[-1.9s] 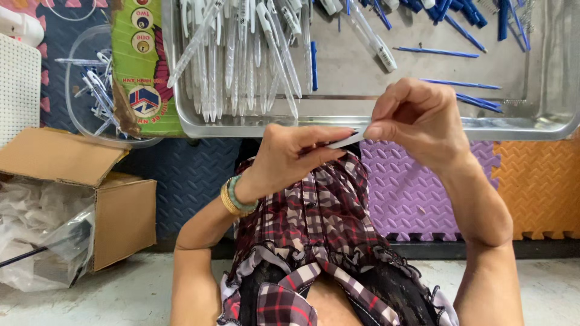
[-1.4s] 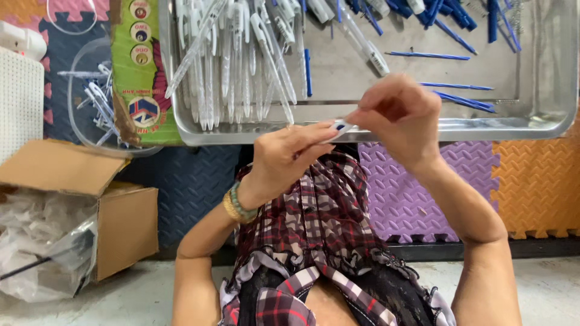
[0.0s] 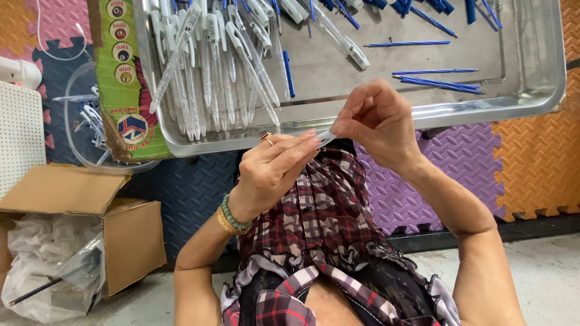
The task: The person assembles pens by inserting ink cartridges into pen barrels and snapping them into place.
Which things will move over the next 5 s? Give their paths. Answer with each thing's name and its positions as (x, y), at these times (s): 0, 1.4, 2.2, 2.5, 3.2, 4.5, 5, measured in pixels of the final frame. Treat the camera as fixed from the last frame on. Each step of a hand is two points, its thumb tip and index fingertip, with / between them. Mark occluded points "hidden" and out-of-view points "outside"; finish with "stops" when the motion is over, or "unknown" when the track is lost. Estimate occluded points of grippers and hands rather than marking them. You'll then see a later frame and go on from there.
left hand: (312, 148)/(321, 141) (309, 161)/(322, 123) (309, 163)/(323, 129) (308, 162)/(320, 129) (313, 161)/(325, 129) (307, 159)/(321, 113) (301, 150)/(320, 114)
right hand: (331, 126)/(347, 107) (350, 97)/(371, 82) (345, 103)/(365, 89) (344, 95)/(365, 84) (338, 94)/(365, 86) (341, 108)/(352, 76) (341, 111)/(344, 99)

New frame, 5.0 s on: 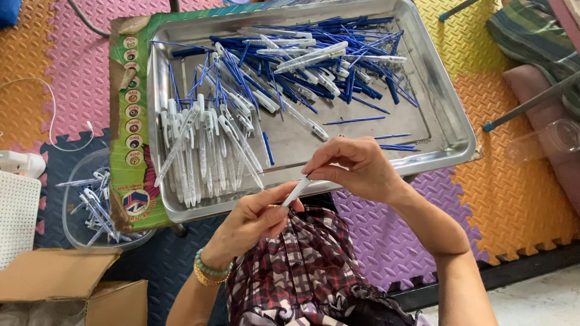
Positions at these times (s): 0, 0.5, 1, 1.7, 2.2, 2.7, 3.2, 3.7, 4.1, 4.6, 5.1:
clear pen with white clip and blue button: (290, 198) (291, 202) (285, 209) (291, 214) (290, 209) (283, 204) (284, 205) (291, 201) (289, 200) (288, 189) (293, 189)
left hand: (284, 209)/(296, 180) (289, 217)/(300, 182) (288, 219)/(298, 182) (293, 229)/(304, 192) (289, 217)/(298, 188) (282, 218)/(289, 187) (292, 221)/(291, 187) (286, 211)/(294, 189) (283, 212)/(296, 188) (283, 196)/(297, 174) (288, 204)/(296, 177)
right hand: (309, 176)/(310, 167) (310, 178)/(310, 164) (304, 179)/(303, 166) (301, 200)/(303, 182) (294, 196)/(303, 180) (306, 185)/(304, 182) (302, 181)/(308, 174) (307, 178)/(312, 166) (309, 172)/(320, 162) (304, 157)/(312, 152) (306, 163)/(317, 147)

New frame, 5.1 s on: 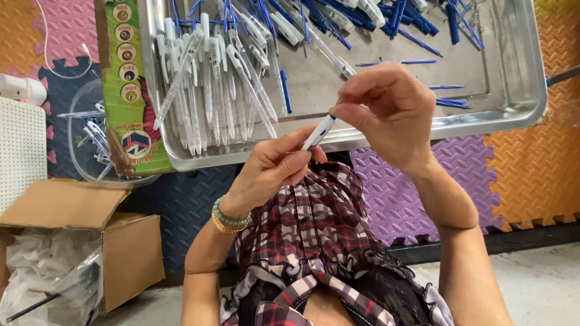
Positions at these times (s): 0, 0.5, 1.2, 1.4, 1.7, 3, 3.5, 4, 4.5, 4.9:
clear pen with white clip and blue button: (312, 140) (307, 143) (309, 148) (311, 148) (308, 148) (308, 154) (300, 152) (297, 152) (300, 157) (296, 162)
left hand: (305, 157)/(316, 125) (303, 153)/(315, 128) (309, 161)/(313, 136) (307, 161)/(310, 138) (305, 162)/(306, 136) (300, 166)/(312, 141) (292, 165)/(305, 142) (294, 167)/(300, 140) (299, 175)/(303, 143) (294, 180)/(302, 153)
right hand: (332, 109)/(350, 89) (322, 125)/(327, 118) (327, 127)/(341, 114) (328, 122)/(338, 111) (334, 126)/(341, 112) (343, 114)/(350, 116) (335, 102)/(359, 97) (322, 120)/(331, 117) (339, 111)/(341, 118) (326, 150)/(324, 136)

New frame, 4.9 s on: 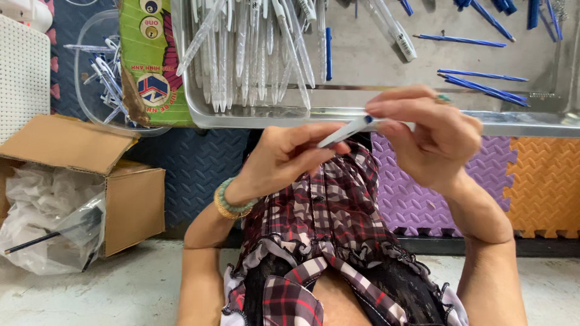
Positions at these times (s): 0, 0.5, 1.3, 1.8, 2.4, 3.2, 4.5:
clear pen with white clip and blue button: (339, 135) (57, 152) (98, 61) hidden hidden hidden hidden
blue ink cartridge: (459, 40) (459, 40) (462, 40) (484, 14) outside (379, 44) (335, 5)
left hand: (331, 154)/(345, 126) (12, 137)/(17, 114) (108, 67)/(108, 69) (32, 51)/(3, 40) (220, 74)/(219, 56) (359, 59)/(353, 57) (368, 42)/(371, 32)
right hand: (381, 127)/(379, 111) (492, 63)/(493, 60) (485, 49)/(478, 36) unknown

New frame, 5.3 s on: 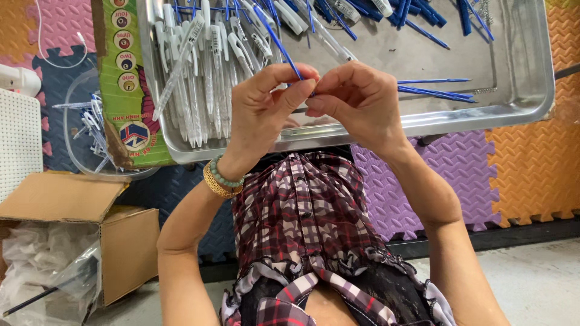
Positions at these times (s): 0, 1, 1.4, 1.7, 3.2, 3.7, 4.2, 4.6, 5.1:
blue ink cartridge: (281, 47) (258, 43) (287, 36) (308, 30) hidden hidden hidden hidden hidden
clear pen barrel with white clip: hidden hidden (320, 71) (328, 66) (304, 68) (336, 76) (340, 82) (339, 88) (340, 97)
blue pen plunger: hidden hidden hidden hidden hidden (396, 16) (382, 27) (383, 31) (385, 33)
small metal spring: (310, 94) (294, 76) hidden hidden hidden hidden hidden hidden hidden
left hand: (309, 88)/(311, 75) (277, 60)/(276, 44) (291, 39)/(290, 21) (317, 39)/(318, 19) (302, 63)/(313, 30) (331, 88)/(341, 48) (333, 95)/(346, 58) (337, 102)/(345, 64) (342, 115)/(350, 70)

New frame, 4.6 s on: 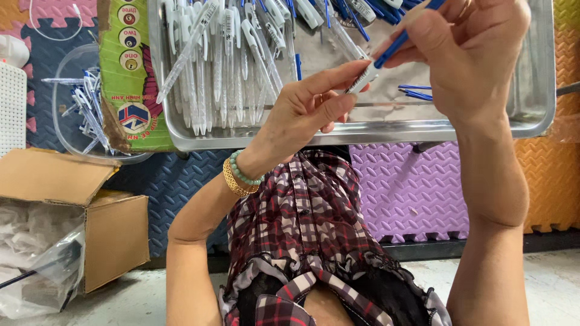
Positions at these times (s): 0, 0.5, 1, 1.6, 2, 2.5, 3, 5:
clear pen barrel with white clip: (353, 88) (354, 98) (361, 94) (361, 92) (358, 94) (350, 99) (340, 99) (25, 157)
blue pen plunger: (405, 34) (408, 37) (410, 42) (392, 54) (387, 60) (379, 72) hidden hidden
left hand: (350, 102)/(362, 64) (355, 116)/(367, 71) (350, 112)/(369, 71) (347, 107)/(370, 70) (343, 106)/(367, 74) (339, 104)/(364, 84) (329, 103)/(357, 87) (14, 136)/(5, 152)
right hand: (409, 9)/(421, 23) (412, 14)/(424, 25) (413, 28)/(422, 22) (409, 40)/(410, 40) (396, 43)/(395, 53) (378, 56)/(401, 48) (378, 69)/(370, 68) (447, 52)/(445, 48)

